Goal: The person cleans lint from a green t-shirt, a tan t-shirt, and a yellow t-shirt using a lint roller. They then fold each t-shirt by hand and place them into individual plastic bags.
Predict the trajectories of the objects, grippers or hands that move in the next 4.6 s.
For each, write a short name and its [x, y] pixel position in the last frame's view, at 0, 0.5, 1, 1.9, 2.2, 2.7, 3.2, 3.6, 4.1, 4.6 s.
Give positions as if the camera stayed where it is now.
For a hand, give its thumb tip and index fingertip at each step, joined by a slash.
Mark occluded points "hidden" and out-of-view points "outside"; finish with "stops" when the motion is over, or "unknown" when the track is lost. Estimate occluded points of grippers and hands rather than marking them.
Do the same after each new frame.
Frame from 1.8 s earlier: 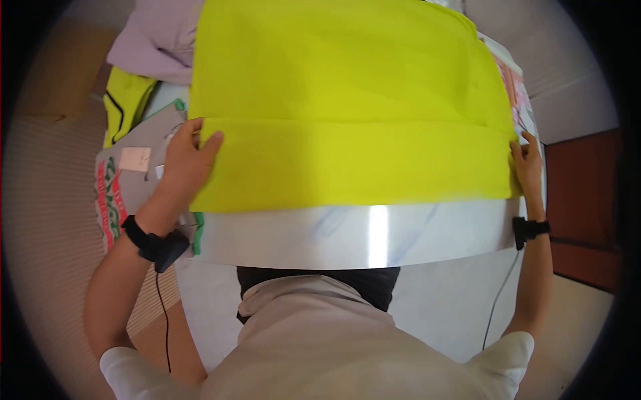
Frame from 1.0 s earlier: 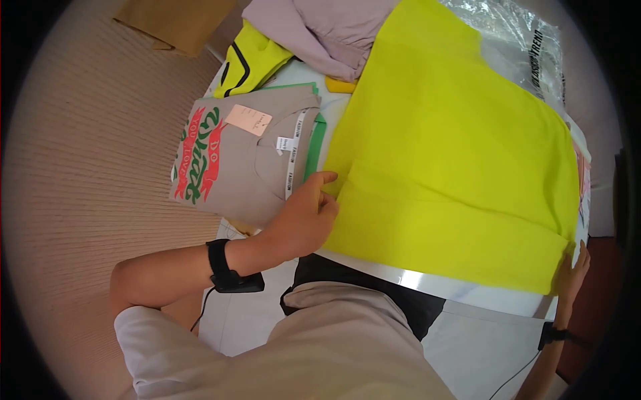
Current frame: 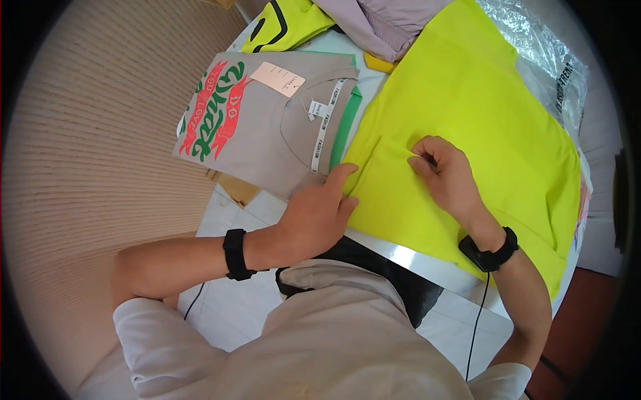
neon yellow t-shirt with black Coffee print: [476, 150] [477, 157] [491, 176] [493, 184] [510, 186] [506, 190] [494, 190] [499, 193] [491, 192] [486, 176]
left hand: [348, 202]/[348, 170] [330, 216]/[340, 176] [413, 247]/[450, 203] [397, 292]/[432, 265] [429, 279]/[452, 238] [407, 296]/[438, 257] [405, 297]/[437, 255] [419, 223]/[448, 180] [414, 228]/[434, 176] [448, 59]/[435, 18]
right hand: [414, 162]/[420, 160] [431, 182]/[437, 156] [511, 263]/[525, 232] [523, 289]/[542, 260] [516, 293]/[533, 264] [552, 290]/[556, 285] [566, 245]/[566, 249] [563, 265]/[564, 260] [559, 263]/[556, 273] [565, 167]/[568, 167]

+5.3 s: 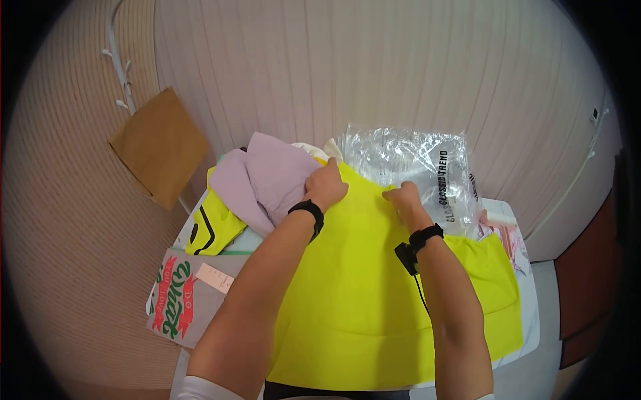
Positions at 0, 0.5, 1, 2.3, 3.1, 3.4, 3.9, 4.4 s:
neon yellow t-shirt with black Coffee print: [381, 290] [380, 291] [385, 318] [388, 320] [385, 316] [388, 317] [393, 315] [405, 317]
left hand: [343, 184]/[333, 169] [341, 171]/[342, 154] [313, 262]/[326, 246] [316, 219]/[314, 215] [322, 227]/[313, 218] [332, 237]/[327, 224] [340, 246]/[345, 228] [334, 240]/[334, 232]
right hand: [386, 195]/[397, 188] [392, 183]/[394, 162] [395, 272]/[385, 266] [389, 253]/[389, 247] [385, 249]/[386, 239] [393, 252]/[396, 242] [477, 253]/[473, 242] [490, 252]/[492, 243]

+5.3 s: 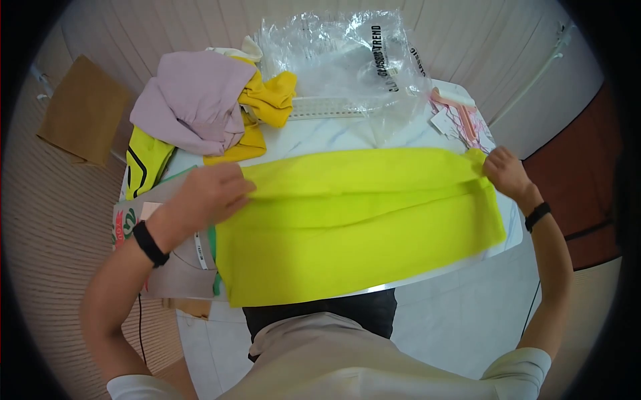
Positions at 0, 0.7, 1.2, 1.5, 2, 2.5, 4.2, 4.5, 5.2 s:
neon yellow t-shirt with black Coffee print: [366, 220] [368, 225] [375, 225] [374, 221] [378, 223] [382, 222] [364, 230] [378, 224] [375, 226]
left hand: [246, 199]/[247, 190] [266, 257]/[261, 248] [266, 256]/[262, 245] [267, 257]/[262, 245] stops
right hand: [489, 172]/[490, 170] [486, 193]/[482, 184] [493, 171]/[495, 171] [478, 160]/[481, 166] [491, 168]/[490, 173] [496, 176]/[498, 169] [482, 155]/[485, 164] [480, 158]/[487, 168] [485, 158]/[488, 163]

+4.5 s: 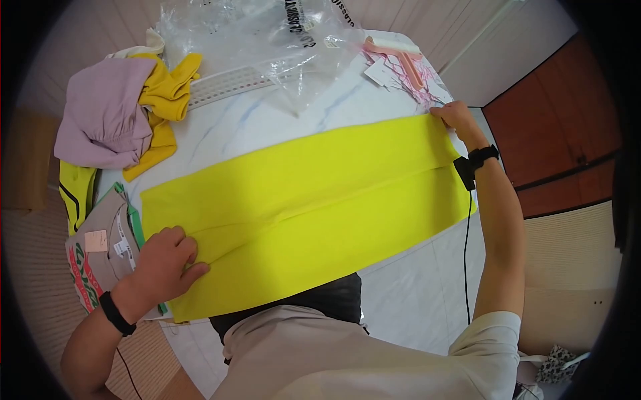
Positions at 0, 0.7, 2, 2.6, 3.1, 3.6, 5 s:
neon yellow t-shirt with black Coffee print: [311, 205] [309, 207] [268, 209] [211, 218] [193, 228] [198, 220] [247, 211]
left hand: [201, 271]/[187, 263] [200, 273]/[186, 263] [243, 291]/[217, 246] [214, 292]/[196, 270] [214, 297]/[197, 272] [206, 297]/[190, 273] [176, 193]/[162, 167]
right hand: [431, 109]/[441, 119] [438, 108]/[442, 113] [431, 163]/[428, 137] [217, 236]/[199, 224] [168, 196]/[169, 192] [196, 192]/[189, 188] [279, 197]/[269, 195]

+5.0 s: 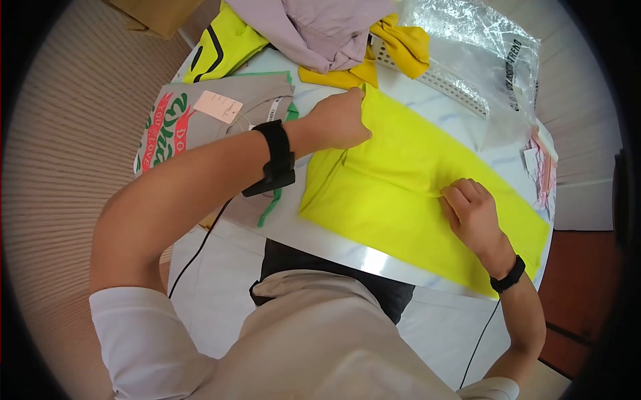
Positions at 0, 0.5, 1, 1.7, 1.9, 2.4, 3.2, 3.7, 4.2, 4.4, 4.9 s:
neon yellow t-shirt with black Coffee print: [421, 195] [434, 204] [451, 210] [457, 215] [457, 216] [460, 224] [468, 221] [415, 196] [404, 190] [405, 192] [415, 196]
left hand: [361, 130]/[354, 97] [371, 140]/[380, 103] [353, 182]/[377, 141] [400, 183]/[422, 137] [395, 188]/[418, 140] [385, 202]/[412, 153] [428, 233]/[428, 194] [368, 183]/[377, 177] [328, 206]/[325, 179] [329, 208]/[326, 178] [334, 223]/[340, 179]
right hand: [449, 203]/[448, 197] [448, 218]/[444, 206] [477, 252]/[483, 222] [504, 220]/[512, 195] [524, 246]/[535, 229] [536, 257]/[535, 261] [561, 232]/[551, 217] [395, 164]/[390, 153] [409, 270]/[414, 251] [412, 278]/[417, 269] [416, 290]/[415, 280]

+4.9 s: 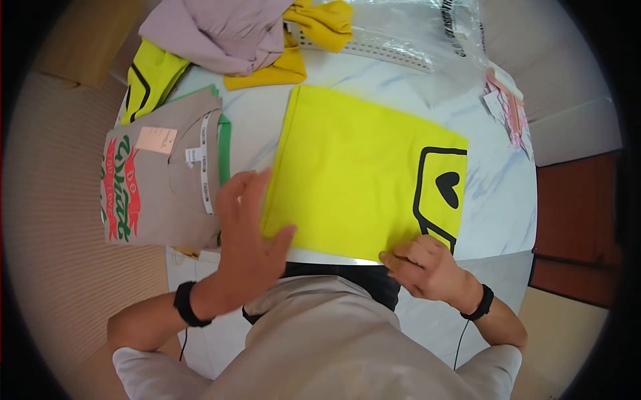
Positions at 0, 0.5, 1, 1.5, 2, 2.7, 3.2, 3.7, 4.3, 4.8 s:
neon yellow t-shirt with black Coffee print: [366, 175] [377, 179] [375, 181] [379, 180] [468, 178] [460, 156] [326, 123] [70, 188] [139, 184] [151, 179]
left hand: [286, 226]/[276, 179] [363, 198]/[371, 130] [357, 157]/[358, 98] [387, 266]/[400, 196] [491, 294]/[476, 177] [420, 58]/[489, 66] [131, 103]/[191, 41] [22, 232]/[18, 197] [111, 227]/[105, 219] [120, 225]/[110, 219]
right hand: [397, 271]/[392, 261] [435, 173]/[439, 136] [448, 174]/[456, 139] [454, 196]/[449, 193] [527, 194]/[507, 157] [464, 179]/[433, 158] [465, 166]/[438, 138] [108, 87]/[123, 63] [163, 138]/[167, 122] [212, 161]/[225, 136]

